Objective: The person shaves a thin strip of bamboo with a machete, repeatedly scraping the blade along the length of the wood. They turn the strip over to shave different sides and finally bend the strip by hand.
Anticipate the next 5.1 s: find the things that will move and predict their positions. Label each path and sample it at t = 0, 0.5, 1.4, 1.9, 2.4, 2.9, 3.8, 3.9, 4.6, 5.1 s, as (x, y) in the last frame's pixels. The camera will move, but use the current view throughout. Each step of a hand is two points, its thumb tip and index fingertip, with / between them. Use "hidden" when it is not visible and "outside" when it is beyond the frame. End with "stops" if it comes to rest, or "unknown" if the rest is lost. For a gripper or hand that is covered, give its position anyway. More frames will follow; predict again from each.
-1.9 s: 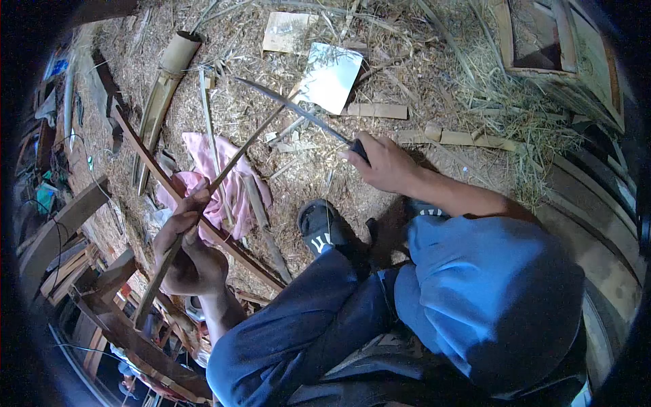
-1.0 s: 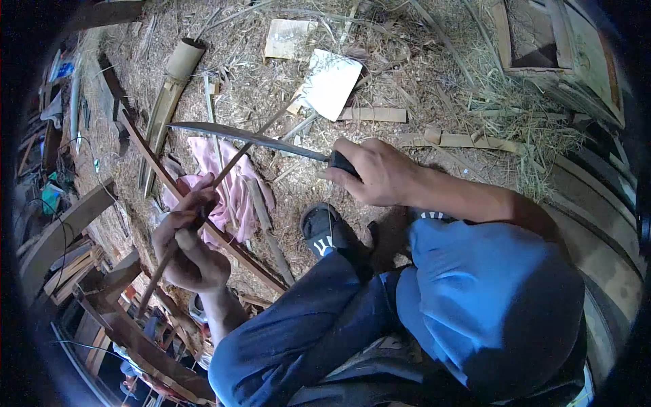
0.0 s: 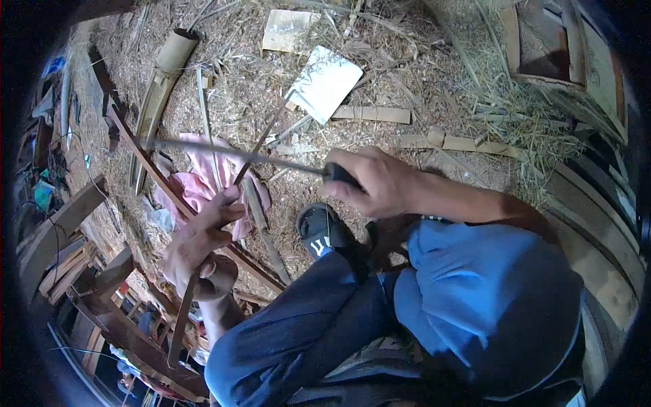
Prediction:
machete with black handle: (259, 159) (276, 145) (311, 113) (287, 132) (252, 165) (261, 151) (260, 136) (253, 136) (260, 140) (315, 111)
thin bamboo strip: (228, 198) (237, 192) (233, 193) (226, 187) (220, 185) (221, 186) (211, 183) (201, 183) (198, 180) (208, 170)
left hand: (203, 266)/(223, 230) (221, 265)/(232, 231) (213, 265)/(221, 237) (201, 264)/(215, 227) (186, 261)/(211, 230) (184, 257)/(211, 228) (185, 239)/(200, 205) (168, 232)/(179, 203) (166, 213)/(178, 191) (173, 215)/(187, 186)
right hand: (326, 178)/(340, 169) (326, 168)/(344, 166) (336, 134)/(356, 141) (328, 158)/(341, 155) (311, 179)/(327, 171) (312, 180)/(327, 169) (313, 161)/(331, 157) (305, 170)/(329, 161) (316, 172)/(340, 160) (346, 140)/(368, 139)

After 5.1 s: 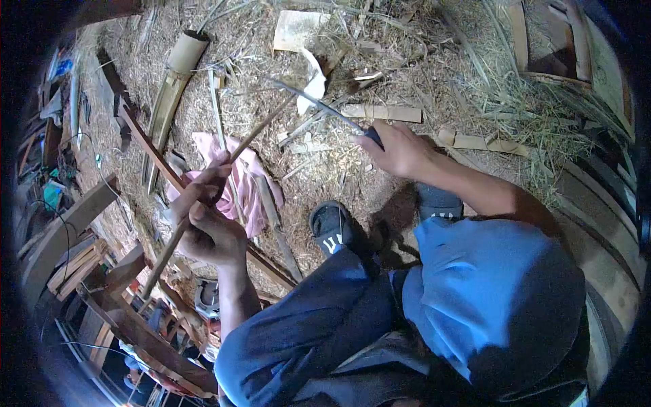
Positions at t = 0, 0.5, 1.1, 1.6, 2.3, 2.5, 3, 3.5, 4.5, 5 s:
machete with black handle: (328, 110) (360, 97) (315, 137) (313, 130) (302, 132) (292, 135) (309, 130) (308, 126) (326, 119) (297, 140)
thin bamboo strip: (223, 168) (188, 171) (205, 176) (208, 176) (207, 184) (204, 188) (202, 186) (200, 187) (216, 180) (217, 172)
left hand: (188, 211)/(202, 183) (129, 250)/(137, 228) (156, 217)/(171, 199) (161, 215)/(171, 198) (167, 220)/(180, 198) (164, 217)/(179, 197) (156, 220)/(172, 194) (150, 224)/(167, 200) (183, 205)/(184, 194) (178, 196)/(180, 187)
right hand: (358, 138)/(380, 138) (388, 131)/(403, 134) (368, 171)/(381, 161) (366, 169)/(380, 159) (350, 170)/(367, 163) (348, 178)/(366, 167) (368, 175)/(383, 165) (364, 171)/(381, 163) (368, 156)/(386, 154) (354, 175)/(371, 164)

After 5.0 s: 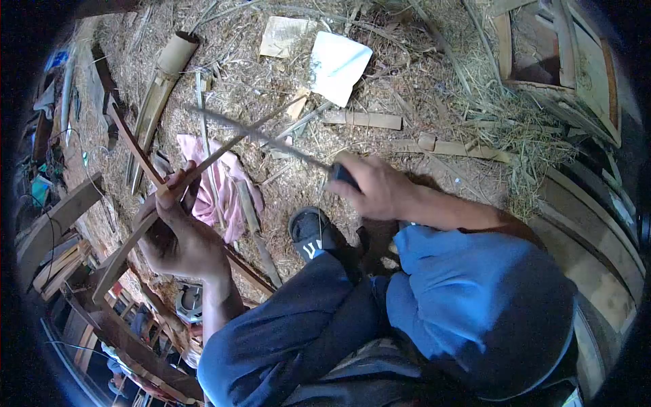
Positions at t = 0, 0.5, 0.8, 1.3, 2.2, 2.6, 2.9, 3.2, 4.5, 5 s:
machete with black handle: (277, 143) (263, 151) (291, 127) (269, 142) (314, 129) (302, 140) (281, 145) (322, 111) (272, 150) (258, 155)
thin bamboo strip: (196, 172) (201, 172) (201, 174) (201, 180) (199, 179) (203, 188) (206, 190) (209, 192) (214, 209) (222, 208)
left hand: (158, 194)/(161, 185) (160, 198)/(166, 187) (162, 200)/(165, 192) (165, 206)/(168, 191) (163, 201)/(167, 190) (168, 214)/(175, 195) (177, 211)/(179, 197) (183, 216)/(183, 200) (198, 223)/(197, 199) (207, 227)/(208, 201)
right hand: (330, 180)/(348, 169) (326, 188)/(340, 173) (333, 171)/(351, 168) (327, 173)/(348, 170) (346, 154)/(363, 152) (335, 169)/(351, 167) (323, 178)/(341, 171) (351, 137)/(369, 136) (328, 193)/(348, 187) (324, 194)/(341, 180)

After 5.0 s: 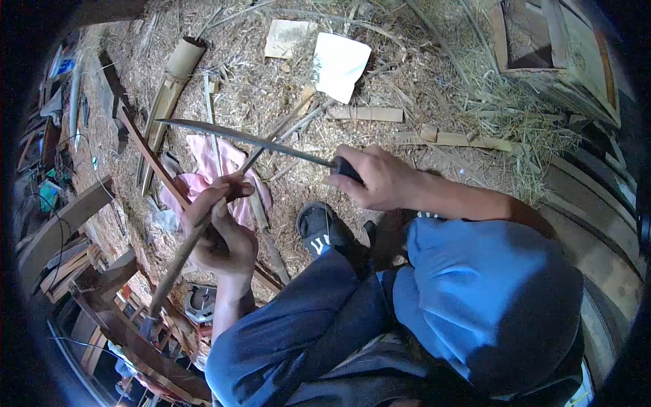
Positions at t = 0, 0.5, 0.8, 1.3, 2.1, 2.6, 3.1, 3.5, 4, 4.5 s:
machete with black handle: (264, 143) (265, 143) (275, 137) (296, 118) (271, 137) (277, 128) (271, 130) (272, 127) (291, 122) (303, 106)
thin bamboo strip: (228, 186) (231, 189) (234, 188) (234, 180) (249, 172) (231, 184) (228, 183) (221, 175) (219, 163) (224, 156)
left hand: (213, 203)/(215, 180) (218, 203)/(216, 183) (222, 203)/(221, 184) (219, 202)/(218, 186) (241, 188)/(248, 179) (211, 232)/(216, 210) (209, 223)/(220, 210) (195, 215)/(208, 186) (193, 195)/(202, 176) (192, 192)/(202, 169)
right hand: (328, 179)/(345, 167) (333, 172)/(353, 166) (336, 173)/(357, 165) (341, 152)/(358, 147) (333, 169)/(354, 163) (334, 164)/(356, 158) (330, 163)/(354, 157) (326, 160)/(351, 152) (326, 152)/(348, 152) (333, 138)/(351, 137)

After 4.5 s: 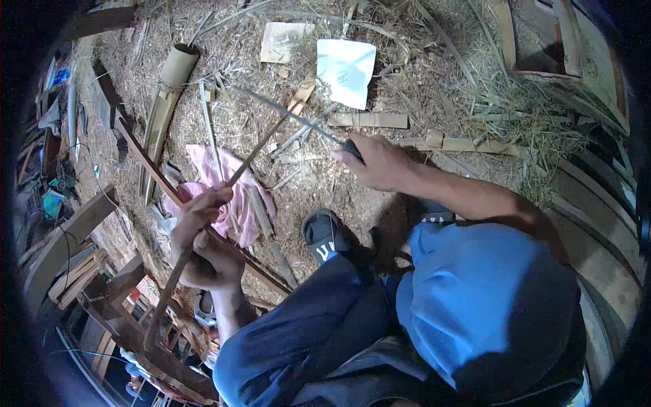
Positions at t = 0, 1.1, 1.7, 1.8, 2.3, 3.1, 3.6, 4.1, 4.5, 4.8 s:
machete with black handle: (302, 121) (317, 115) (354, 91) (363, 76) (345, 61) (363, 83) (363, 83) (363, 83) (372, 90) (376, 86)
thin bamboo strip: (222, 192) (218, 194) (198, 174) (198, 166) (214, 156) (230, 183) (312, 51) (331, 79) stops
left hand: (193, 235)/(201, 205) (194, 236)/(199, 209) (136, 233)/(144, 217) (133, 230)/(143, 214) (138, 221)/(148, 198) (146, 213)/(155, 200) (187, 184)/(203, 166) (284, 168)/(294, 167) (341, 151)/(344, 150) (367, 152)/(363, 151)
right hand: (335, 152)/(354, 149) (346, 146)/(364, 142) (379, 130)/(391, 129) (391, 123)/(403, 121) (361, 82)/(349, 64) (358, 146)/(352, 139) (368, 144)/(370, 148) (380, 131)/(374, 120) (414, 103)/(408, 96) (413, 107)/(414, 102)

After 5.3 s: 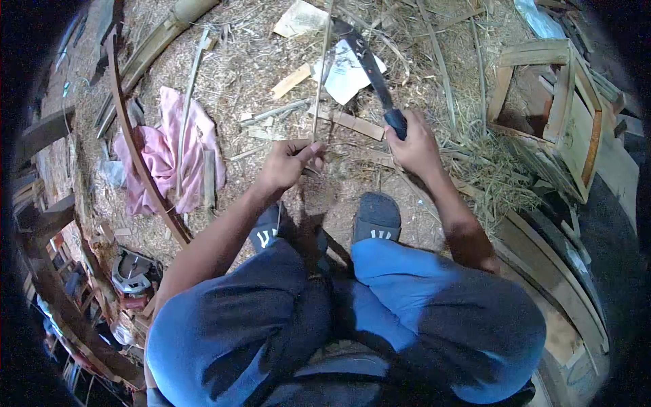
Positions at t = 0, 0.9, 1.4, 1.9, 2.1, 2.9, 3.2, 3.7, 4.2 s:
machete with black handle: (376, 79) (254, 154) (261, 141) (248, 174) (242, 182) (258, 135) (345, 50) (391, 40) (400, 53)
thin bamboo strip: (322, 66) (287, 83) (297, 95) (301, 96) (286, 103) (293, 90) (261, 78) (164, 68) (151, 91)
left hand: (318, 143)/(322, 152) (271, 167)/(283, 176) (273, 181)/(281, 192) (266, 184)/(275, 198) (268, 186)/(276, 200) (261, 177)/(269, 198) (201, 167)/(204, 150) unknown
right hand: (391, 124)/(403, 114) (316, 187)/(330, 172) (318, 174)/(338, 171) (311, 193)/(331, 179) (311, 198)/(330, 184) (322, 166)/(342, 162) (376, 111)/(383, 131) (403, 117)/(398, 142) (403, 120)/(399, 146)

